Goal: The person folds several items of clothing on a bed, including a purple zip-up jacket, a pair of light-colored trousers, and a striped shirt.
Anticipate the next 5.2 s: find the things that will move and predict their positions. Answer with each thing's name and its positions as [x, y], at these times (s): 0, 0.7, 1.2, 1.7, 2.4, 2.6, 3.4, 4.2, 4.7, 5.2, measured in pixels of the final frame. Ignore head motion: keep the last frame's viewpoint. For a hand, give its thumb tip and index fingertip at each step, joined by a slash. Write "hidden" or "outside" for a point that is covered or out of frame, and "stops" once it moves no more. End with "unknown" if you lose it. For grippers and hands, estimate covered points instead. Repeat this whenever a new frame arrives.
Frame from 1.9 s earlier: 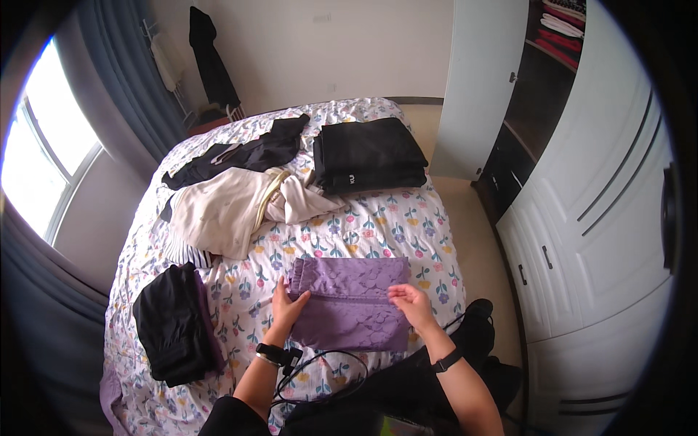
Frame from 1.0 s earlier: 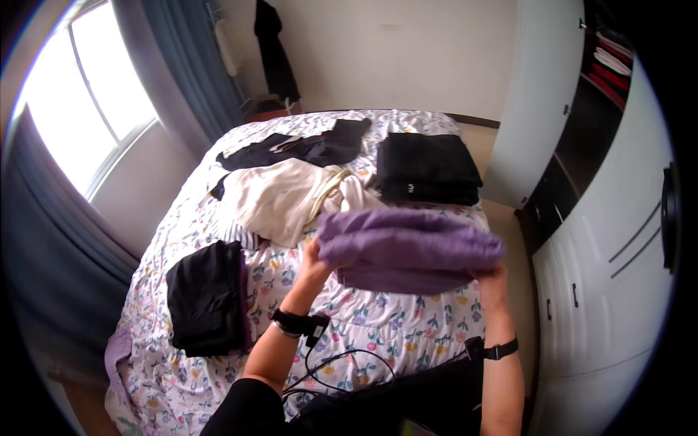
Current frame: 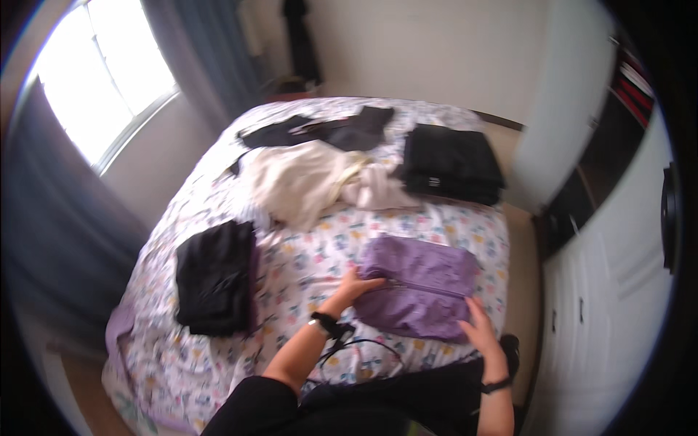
purple zip-up jacket: [416, 288] [413, 291] [385, 289] [308, 305] [118, 295] [176, 348] [128, 278] [195, 262] [201, 273] [200, 271]
left hand: [383, 278]/[370, 271] [374, 277]/[379, 280] [339, 275]/[344, 273] [266, 297]/[275, 288] [124, 324]/[123, 314] [204, 358]/[198, 363] [106, 261]/[106, 260] [177, 290]/[183, 285] [168, 289]/[146, 284] [227, 282]/[207, 267]
right hand: [460, 325]/[467, 300] [475, 353]/[485, 334] [472, 353]/[482, 335] [472, 352]/[481, 335] [476, 350]/[483, 332] [479, 350]/[486, 334] [475, 351]/[483, 336] [472, 351]/[479, 336] stops

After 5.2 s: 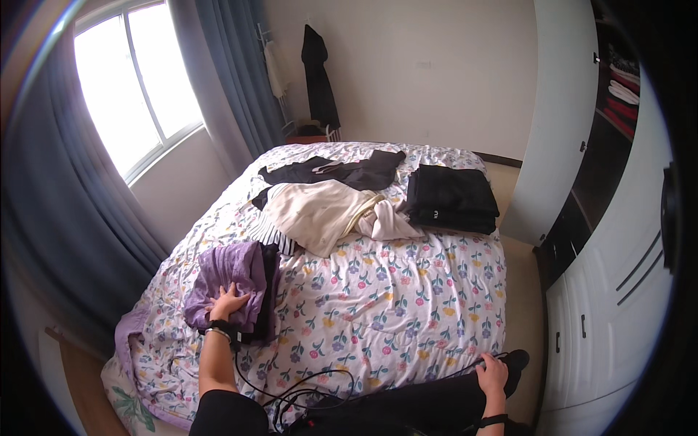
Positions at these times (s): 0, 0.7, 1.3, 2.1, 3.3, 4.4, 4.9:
purple zip-up jacket: [227, 283] [238, 277] [253, 280] stops
cream patterned trousers: [312, 214] [312, 214] [312, 214] [318, 213] [430, 340] [491, 361] [562, 342]
left hand: [251, 296]/[232, 283] [288, 278]/[275, 256] [326, 255]/[318, 260] [324, 276]/[323, 269] [387, 305]/[383, 283] [460, 325]/[478, 298] [510, 309]/[510, 290]
right hand: [478, 368]/[484, 356] [478, 369]/[484, 359] [481, 367]/[483, 360] [474, 364]/[473, 361] [477, 362]/[478, 360] [515, 342]/[522, 323] [632, 284]/[628, 272]

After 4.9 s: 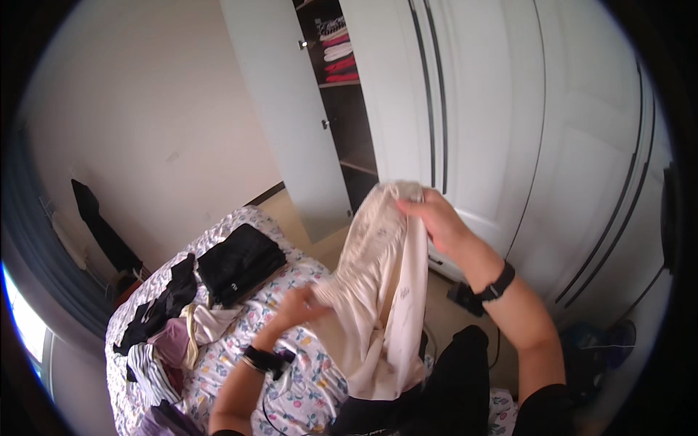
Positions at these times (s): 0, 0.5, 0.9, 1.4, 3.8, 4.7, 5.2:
cream patterned trousers: [378, 294] [342, 147] [362, 164] [388, 175] [439, 122] [421, 115] [456, 160]
left hand: [327, 308]/[317, 296] [235, 61]/[228, 50] [249, 55]/[243, 51] [271, 52]/[265, 46] outside outside [353, 32]/[361, 34]
right hand: [396, 199]/[386, 195] [410, 2]/[404, 4] [432, 34]/[419, 23] [469, 67]/[453, 53] unknown

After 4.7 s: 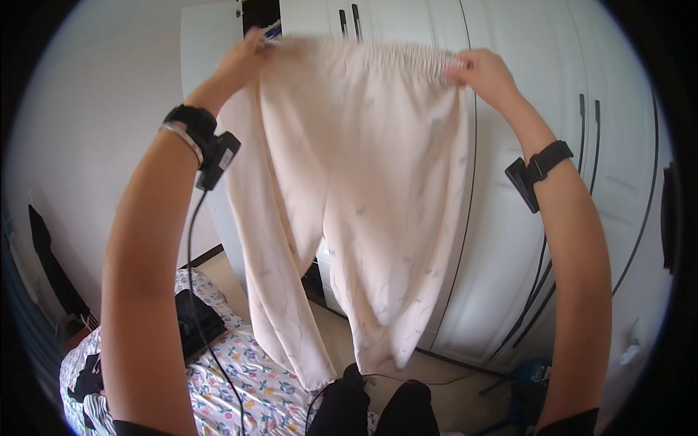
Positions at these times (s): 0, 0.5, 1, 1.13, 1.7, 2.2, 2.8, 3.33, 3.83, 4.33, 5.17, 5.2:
cream patterned trousers: [344, 196] [374, 241] [387, 266] [385, 278] [375, 278] [371, 277] [355, 256] [351, 260] [352, 268] [357, 274] [405, 241] [406, 236]
left hand: [269, 51]/[265, 45] [279, 120]/[287, 120] [296, 178]/[304, 170] [302, 204]/[312, 183] [296, 212]/[282, 204] [294, 205]/[288, 206] [357, 170]/[334, 172] [331, 187]/[335, 165] [321, 196]/[325, 171] [347, 195]/[348, 172] [361, 318]/[355, 314] [363, 324]/[356, 320]
right hand: [450, 69]/[459, 67] [456, 125]/[463, 129] [475, 144]/[479, 144] [473, 151]/[475, 149] [466, 189]/[481, 184] [430, 173]/[430, 171] [351, 141]/[343, 152] [375, 170]/[368, 164] [388, 208]/[383, 193] [368, 197]/[359, 143] [397, 65]/[389, 55] [400, 59]/[391, 49]

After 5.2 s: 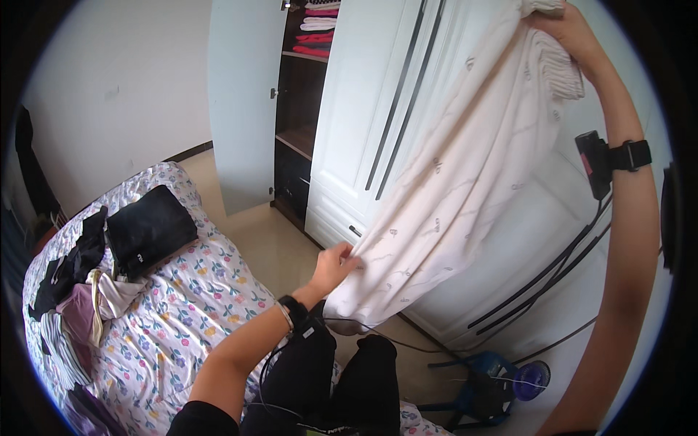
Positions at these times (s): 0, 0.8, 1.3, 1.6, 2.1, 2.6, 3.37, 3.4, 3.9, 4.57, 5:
cream patterned trousers: [458, 187] [458, 199] [287, 179] [170, 286] [235, 351] [214, 368] [221, 362] [219, 364] [217, 362] [177, 351] [185, 358]
left hand: [359, 265]/[351, 259] [302, 247]/[302, 238] [115, 227]/[117, 222] [36, 332]/[40, 332] [137, 381]/[135, 379] [133, 417]/[119, 408] [145, 423]/[140, 426] [145, 425]/[141, 429] [130, 425]/[129, 420] unknown
right hand: [528, 18]/[521, 4] [581, 20]/[582, 20] [557, 60]/[547, 57] [486, 87]/[477, 82] [323, 215]/[325, 210] [336, 212]/[336, 208] [338, 220]/[338, 217] [337, 221]/[337, 218] [319, 222]/[319, 222] [260, 198]/[267, 193] [240, 371]/[218, 359]

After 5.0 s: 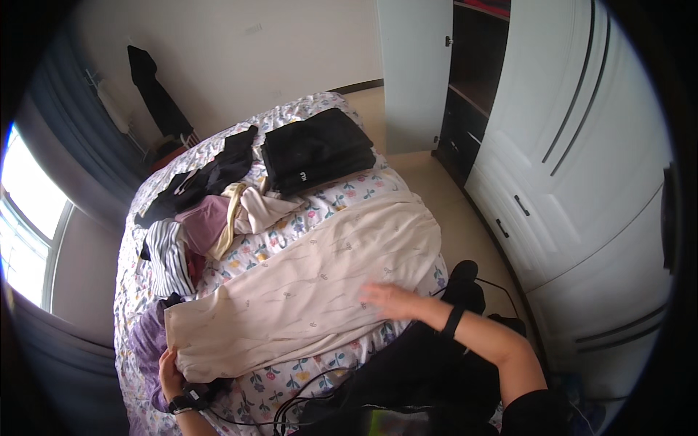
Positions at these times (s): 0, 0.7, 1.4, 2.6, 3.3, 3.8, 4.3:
cream patterned trousers: [316, 289] [339, 279] [343, 271] [348, 270] [340, 273] stops
left hand: [174, 350]/[179, 343] [271, 292]/[268, 272] [276, 292]/[279, 280] [306, 255]/[290, 226] [265, 266]/[264, 254] [236, 288]/[238, 284] [238, 261]/[236, 252]
right hand: [377, 316]/[360, 299] [387, 339]/[367, 316] [351, 321]/[344, 313] [363, 318]/[361, 317] [349, 317]/[361, 313] [353, 317]/[359, 318] [357, 322]/[358, 320]

